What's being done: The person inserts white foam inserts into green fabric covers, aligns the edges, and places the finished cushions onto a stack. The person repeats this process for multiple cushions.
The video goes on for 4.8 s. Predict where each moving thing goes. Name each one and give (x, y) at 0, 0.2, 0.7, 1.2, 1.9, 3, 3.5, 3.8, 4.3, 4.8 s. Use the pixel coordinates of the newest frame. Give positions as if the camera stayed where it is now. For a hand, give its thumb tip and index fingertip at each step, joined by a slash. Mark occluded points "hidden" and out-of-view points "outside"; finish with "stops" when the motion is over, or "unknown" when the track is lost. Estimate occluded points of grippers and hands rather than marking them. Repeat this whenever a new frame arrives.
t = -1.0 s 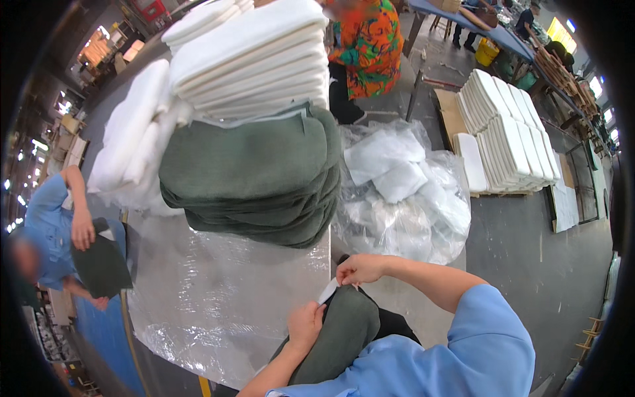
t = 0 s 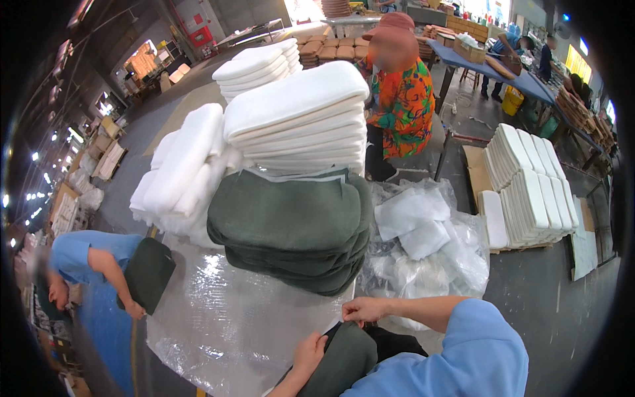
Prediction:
left hand: (328, 337)/(323, 341) (337, 334)/(334, 337) (357, 333)/(352, 333) (359, 336)/(355, 337) (358, 336)/(349, 337) (355, 323)/(348, 326) (357, 329)/(349, 331) (355, 323)/(350, 326) (352, 322)/(345, 326) (355, 328)/(347, 332)
right hand: (342, 321)/(346, 323) (348, 319)/(351, 322) (361, 328)/(360, 330) (363, 332)/(363, 334) (364, 332)/(366, 330) (364, 322)/(365, 324) stops

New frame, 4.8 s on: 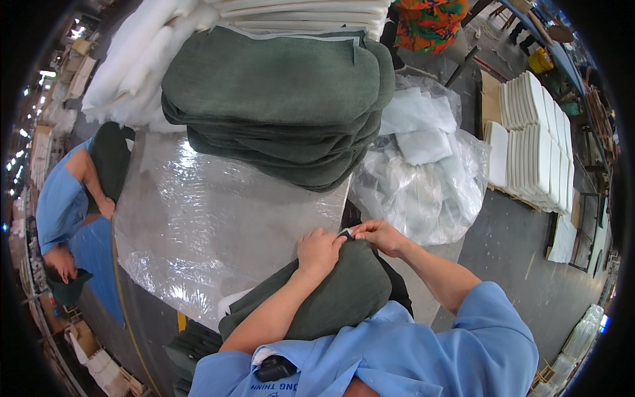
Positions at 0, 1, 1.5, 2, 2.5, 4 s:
left hand: (344, 239)/(333, 242) (342, 232)/(333, 232) (342, 237)/(333, 241) (335, 240)/(327, 244) (334, 242)/(326, 249) (355, 250)/(359, 231)
right hand: (354, 232)/(352, 234) (345, 231)/(341, 235) (351, 236)/(351, 238) (343, 244)/(339, 247) (345, 245)/(344, 250) (376, 234)/(353, 240)

